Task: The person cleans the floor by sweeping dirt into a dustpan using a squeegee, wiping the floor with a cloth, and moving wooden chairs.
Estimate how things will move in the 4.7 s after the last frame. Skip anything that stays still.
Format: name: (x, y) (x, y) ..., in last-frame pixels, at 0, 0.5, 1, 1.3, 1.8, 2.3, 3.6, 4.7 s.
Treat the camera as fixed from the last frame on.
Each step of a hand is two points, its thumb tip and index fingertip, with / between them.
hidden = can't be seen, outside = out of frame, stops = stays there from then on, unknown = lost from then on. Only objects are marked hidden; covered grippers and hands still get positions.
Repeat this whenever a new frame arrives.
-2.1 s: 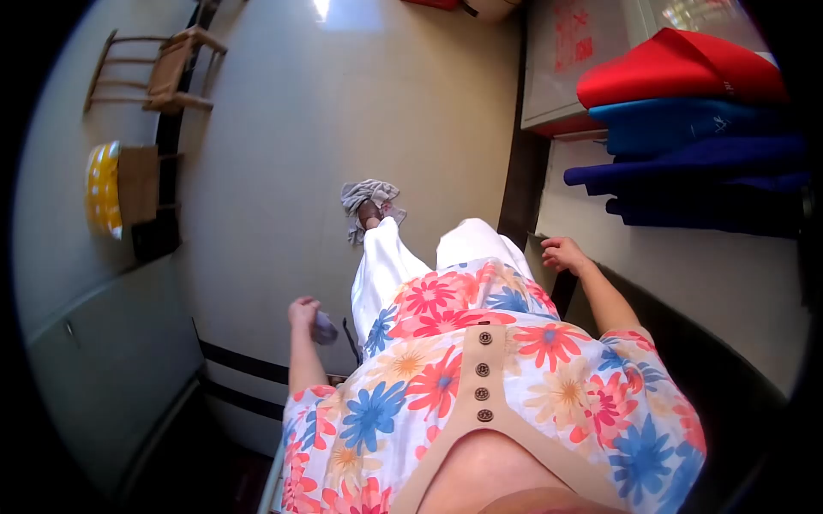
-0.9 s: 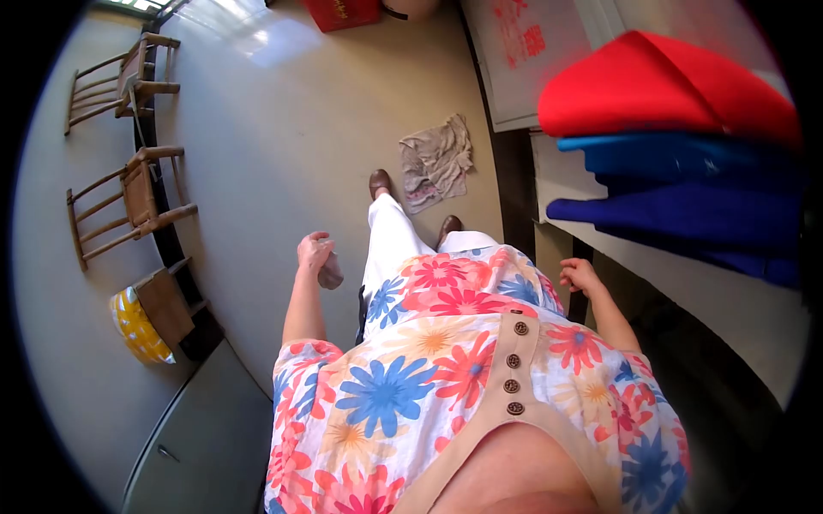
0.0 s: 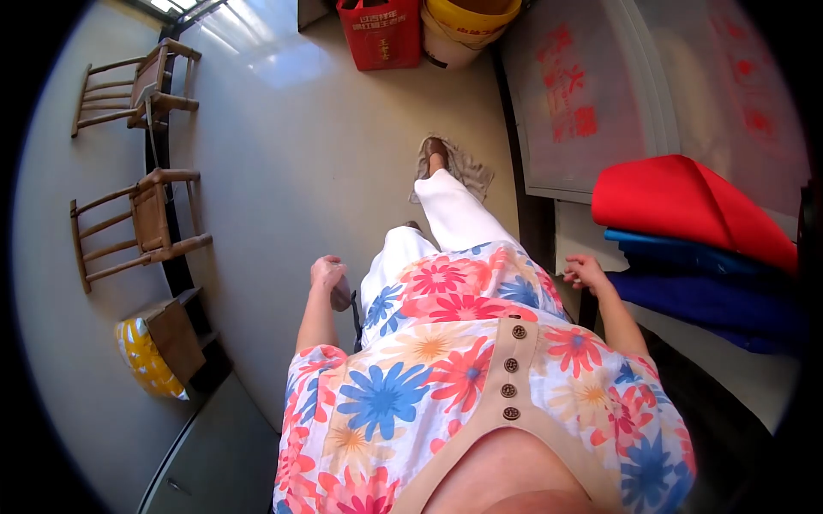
small purple-grey cloth: (341, 293) (340, 299) (438, 355) (415, 334) (424, 323) (477, 408) (515, 439) (587, 401)
left hand: (341, 267)/(336, 260) (338, 275)/(333, 270) (437, 330)/(428, 326) (410, 311)/(402, 307) (421, 305)/(413, 298) (472, 395)/(464, 393) (511, 429)/(505, 426) (582, 398)/(575, 397)
right hand: (570, 267)/(566, 261) (579, 273)/(575, 267) (588, 272)/(581, 267) (590, 268)/(584, 263) (585, 283)/(579, 277) (570, 292)/(562, 285) (622, 378)/(619, 371) (671, 310)/(669, 301)

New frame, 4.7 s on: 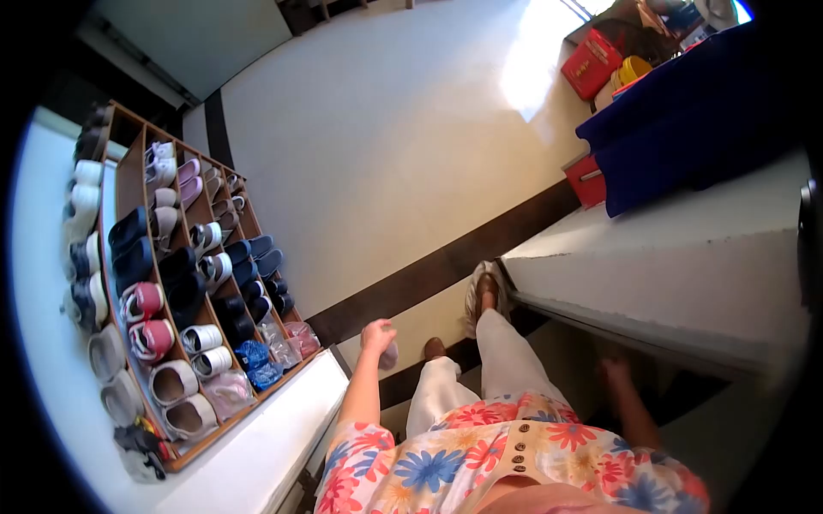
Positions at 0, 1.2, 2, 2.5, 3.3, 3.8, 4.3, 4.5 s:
beige-grey floor rag: (484, 290) (484, 290) (484, 290) (484, 290) (508, 413) (453, 500) outside outside
small purple-grey cloth: (387, 355) (467, 490) (507, 486) (514, 471) (522, 450) outside outside outside
left hand: (393, 335)/(388, 327) (460, 478)/(454, 473) (499, 476)/(492, 474) (507, 401)/(495, 395) (511, 443)/(507, 441) outside outside outside/(472, 513)
right hand: (601, 365)/(604, 356) (604, 413)/(600, 404) (591, 428)/(584, 419) (590, 425)/(585, 415) (579, 429)/(574, 423) (575, 437)/(574, 431) (547, 461)/(548, 455) (553, 458)/(552, 451)

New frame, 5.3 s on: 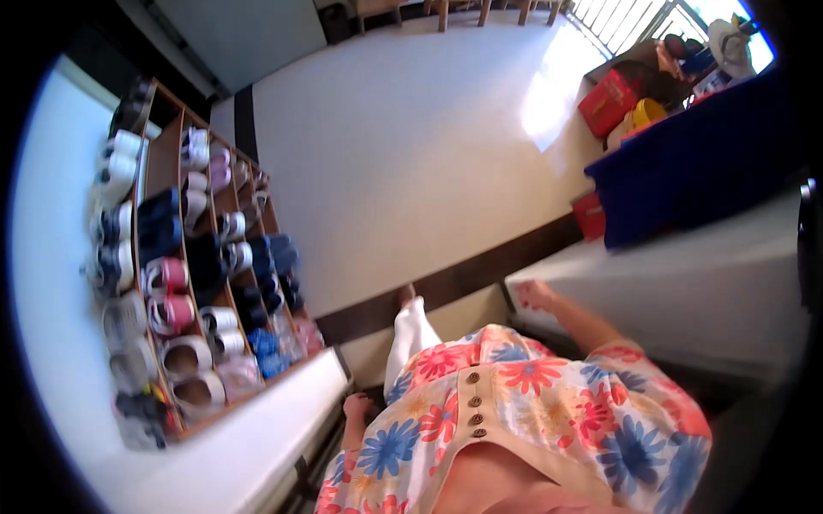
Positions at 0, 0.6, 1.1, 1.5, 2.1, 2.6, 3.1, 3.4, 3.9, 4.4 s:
small purple-grey cloth: (421, 370) (364, 153) (419, 47) (449, 1) (463, 7) outside outside outside outside outside
left hand: (370, 402)/(366, 394) (367, 138)/(364, 134) (385, 82)/(383, 86) outside (463, 5)/(460, 9) outside outside outside outside outside
right hand: (521, 299)/(517, 296) (553, 160)/(552, 165) (536, 55)/(534, 60) (567, 44)/(565, 50) outside outside outside outside outside outside

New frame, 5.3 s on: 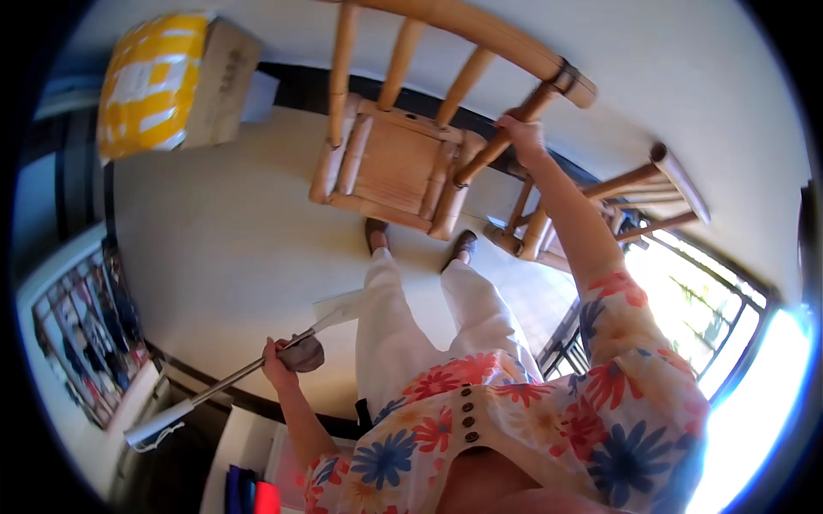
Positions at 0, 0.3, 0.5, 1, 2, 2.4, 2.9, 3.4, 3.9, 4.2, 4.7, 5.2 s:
small purple-grey cloth: (304, 353) (301, 347) (306, 345) (294, 344) (294, 346) (292, 357) (284, 357) (284, 368) (255, 369) (223, 356) (187, 337) (156, 316)
white squeegee with metal handle: (242, 373) (235, 359) (243, 351) (237, 342) (233, 347) (227, 357) (225, 340) (233, 327) (212, 331) (196, 328) (176, 324) (155, 304)
small bamboo chair: (559, 229) (559, 229) (559, 229) (551, 228) (523, 218) (523, 218) (523, 218) (523, 218) (523, 218) (523, 218) hidden hidden
left hand: (267, 340)/(277, 352) (269, 328)/(276, 340) (277, 325)/(283, 336) (271, 322)/(275, 333) (267, 325)/(272, 335) (267, 336)/(273, 343) (265, 330)/(270, 339) (267, 342)/(271, 348) (234, 346)/(240, 351) (205, 336)/(212, 339) (174, 319)/(181, 326) (146, 300)/(155, 307)
right hand: (498, 118)/(499, 116) (558, 179)/(564, 181) (578, 193)/(583, 201) (552, 188)/(556, 191) (498, 135)/(502, 135) (499, 130)/(501, 132) (481, 287)/(484, 273) (498, 317)/(499, 302) (476, 295)/(477, 282) (353, 256)/(357, 247) (94, 183)/(91, 175) (101, 163)/(98, 155)

